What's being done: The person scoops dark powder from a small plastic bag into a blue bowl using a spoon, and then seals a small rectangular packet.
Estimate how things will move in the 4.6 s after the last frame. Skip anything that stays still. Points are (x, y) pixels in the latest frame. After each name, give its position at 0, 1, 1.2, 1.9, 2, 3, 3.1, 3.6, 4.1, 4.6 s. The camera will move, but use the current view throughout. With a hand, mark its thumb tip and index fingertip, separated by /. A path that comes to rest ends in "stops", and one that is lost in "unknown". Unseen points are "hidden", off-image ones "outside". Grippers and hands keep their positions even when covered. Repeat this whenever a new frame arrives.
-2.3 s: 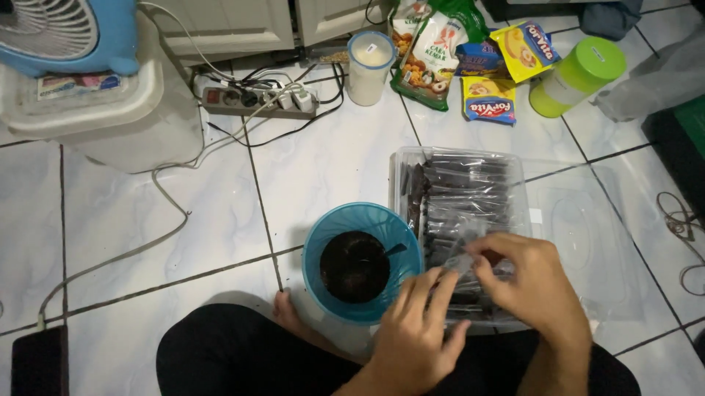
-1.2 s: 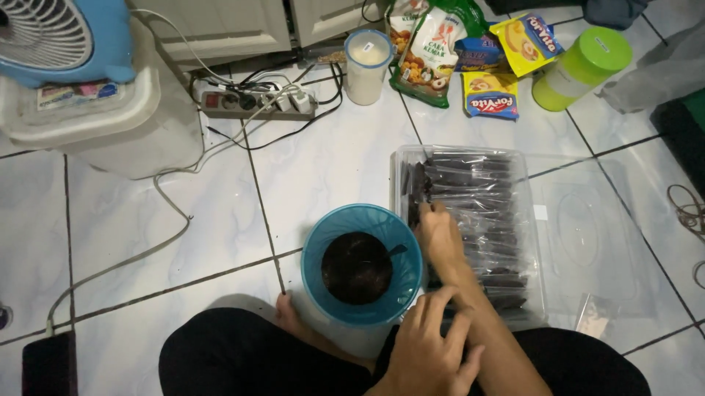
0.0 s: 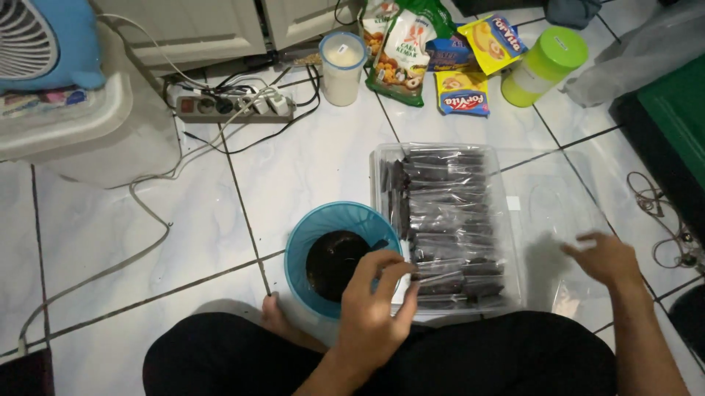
small clear plastic bag: (401, 286) (391, 281) (390, 280) (412, 290) (420, 293) (428, 309) (415, 314) (403, 320) (401, 311) (398, 287)
small clear plastic bag: (569, 295) (563, 281) (573, 281) (578, 268) (585, 261) (552, 273) (550, 270) hidden hidden hidden
left hand: (415, 280)/(412, 269) (409, 273)/(403, 262) (409, 274)/(403, 261) (426, 287)/(418, 272) (433, 295)/(425, 279) (398, 284)/(386, 289) (393, 283)/(382, 286) (379, 265)/(370, 272) (389, 271)/(376, 275) (391, 275)/(379, 273)
right hand: (562, 245)/(579, 240) (584, 282)/(585, 281) (593, 276)/(594, 274) (611, 265)/(610, 267) (619, 262)/(618, 268) (597, 242)/(585, 255) (615, 236)/(612, 254) (594, 277)/(596, 286) (573, 236)/(580, 231) (415, 266)/(415, 273)

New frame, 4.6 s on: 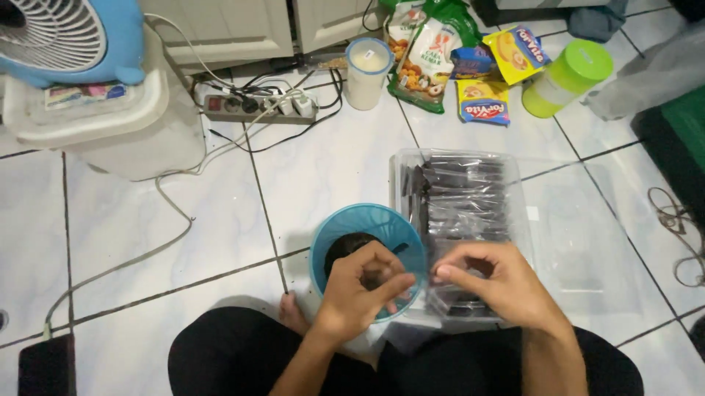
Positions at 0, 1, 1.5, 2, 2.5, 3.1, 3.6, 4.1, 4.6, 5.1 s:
small clear plastic bag: (420, 293) (399, 262) (395, 259) (395, 260) (404, 256) (412, 296) (397, 260) (393, 255) (403, 260) (426, 261)
left hand: (415, 280)/(402, 278) (376, 246)/(374, 251) (374, 247)/(373, 250) (366, 242)/(365, 246) (396, 253)/(362, 226) (415, 277)/(412, 283) (388, 260)/(390, 261) (383, 262)/(386, 259) (400, 260)/(402, 270) (419, 296)/(414, 268)
right hand: (437, 272)/(436, 279) (432, 257)/(438, 264) (441, 247)/(437, 237) (442, 246)/(443, 254) (435, 263)/(460, 279) (403, 296)/(432, 305) (408, 264)/(418, 276) (414, 265)/(396, 259) (401, 265)/(393, 247) (418, 274)/(427, 238)

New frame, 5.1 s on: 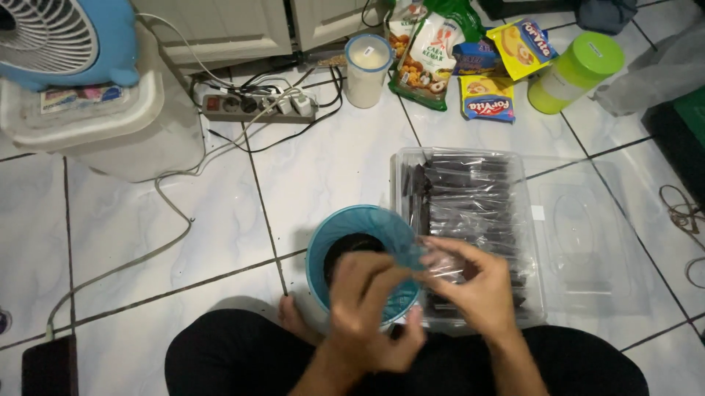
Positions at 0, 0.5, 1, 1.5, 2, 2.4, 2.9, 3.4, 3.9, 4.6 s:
blue plastic bowl: (363, 247) (363, 247) (363, 247) (363, 247) (370, 264) (373, 266) (386, 268) (391, 275) stops
metal spoon: (400, 250) (400, 250) (400, 250) (400, 250) (400, 250) (402, 257) (404, 252) (400, 253) (398, 262) (394, 263)
small clear plastic bag: (424, 265) (412, 289) (398, 275) (389, 275) (309, 244) (318, 241) (337, 245) (355, 253) (366, 254) (360, 254)
left hand: (414, 303)/(409, 274) (418, 298)/(412, 244) (358, 280)/(385, 244) (379, 267)/(387, 241) (317, 266)/(308, 226) (328, 267)/(313, 227) (344, 266)/(334, 237) (364, 276)/(353, 247) (380, 277)/(364, 245) (372, 271)/(358, 234)
right hand: (417, 276)/(426, 239) (404, 312)/(402, 265) (417, 299)/(434, 294) (405, 288)/(399, 271) (390, 278)/(395, 245) (401, 273)/(403, 253) (410, 252)/(411, 245) (411, 247)/(411, 246) (410, 255)/(412, 258) (411, 247)/(408, 255)

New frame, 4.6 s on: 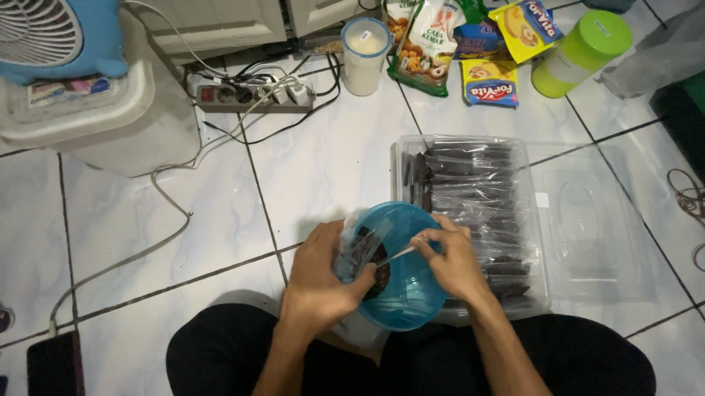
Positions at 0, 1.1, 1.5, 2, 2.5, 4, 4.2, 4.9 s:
blue plastic bowl: (397, 266) (369, 255) stops
metal spoon: (394, 256) (409, 244) (419, 240) (432, 236) (427, 233) (389, 231) (393, 236) (413, 237)
small clear plastic bag: (359, 247) (328, 232) (329, 233) (339, 247) (345, 253) (353, 247) (351, 247) (347, 247)
left hand: (372, 265)/(358, 226) (341, 252)/(321, 213) (335, 254)/(321, 217) (332, 280)/(330, 235) (333, 292)/(331, 243) (353, 259)/(353, 232) (354, 262)/(347, 231) (349, 258)/(336, 234)
right hand: (412, 239)/(409, 247) (453, 221)/(447, 233) (468, 215)/(463, 230) (492, 214)/(483, 227) (486, 208)/(478, 218) (435, 221)/(423, 224) (454, 245)/(440, 237) (496, 274)/(481, 255)

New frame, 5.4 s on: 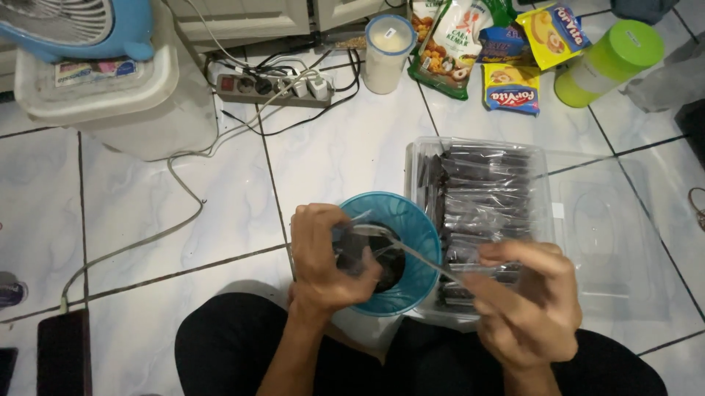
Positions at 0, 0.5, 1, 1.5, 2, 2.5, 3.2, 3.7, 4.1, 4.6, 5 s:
blue plastic bowl: (384, 253) (384, 253) (384, 253) (402, 262) (415, 265) (413, 261) (395, 256) (382, 248) stops
metal spoon: (421, 259) (431, 247) (409, 235) (406, 242) (404, 251) (408, 251) (410, 244) (432, 240) (440, 236) (450, 226) (442, 213)
small clear plastic bag: (357, 244) (353, 239) (331, 234) (361, 244) (371, 259) (370, 258) (353, 240) stops
left hand: (365, 248)/(347, 227) (356, 252)/(338, 216) (331, 255)/(323, 229) (367, 270)/(361, 235) (379, 274)/(377, 245) (380, 273)/(378, 236) (355, 264)/(347, 221) (340, 261)/(336, 223) (339, 267)/(336, 230) (339, 268)/(332, 227) (343, 270)/(338, 229)
right hand: (480, 296)/(469, 276) (528, 315)/(504, 281) (433, 228)/(435, 232) (424, 240)/(425, 240) (423, 240)/(423, 247) (425, 234)/(421, 242) (436, 228)/(433, 235) (478, 217)/(471, 227) (490, 213)/(484, 225) (511, 200)/(502, 211) (500, 185)/(489, 196)

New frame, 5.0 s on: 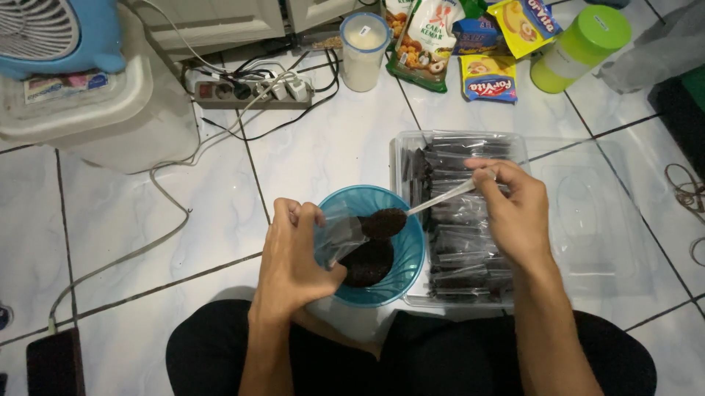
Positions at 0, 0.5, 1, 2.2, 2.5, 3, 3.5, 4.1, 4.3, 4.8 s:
blue plastic bowl: (367, 244) (367, 244) (367, 244) (367, 244) (367, 244) (367, 245) (382, 256) (394, 257) stops
metal spoon: (425, 205) (390, 204) (386, 209) (442, 201) (439, 196) (381, 223) (396, 233) (396, 241) stops
small clear plastic bag: (338, 235) (347, 231) (352, 230) (342, 230) (315, 228) (309, 228) (331, 236) (345, 239) stops
left hand: (331, 267)/(323, 227) (338, 260)/(329, 221) (344, 250)/(339, 214) (345, 244)/(327, 212) (318, 240)/(312, 219) (320, 245)/(310, 225) (335, 255)/(333, 228) (347, 259)/(344, 234) stops
right hand: (480, 174)/(470, 185) (435, 172)/(429, 185) (420, 184)/(413, 201) (570, 221)/(542, 207) (514, 196)/(500, 198) (396, 218)/(401, 221) (412, 230)/(413, 231) (409, 233)/(412, 236) (408, 233)/(411, 237) (404, 229)/(405, 237)

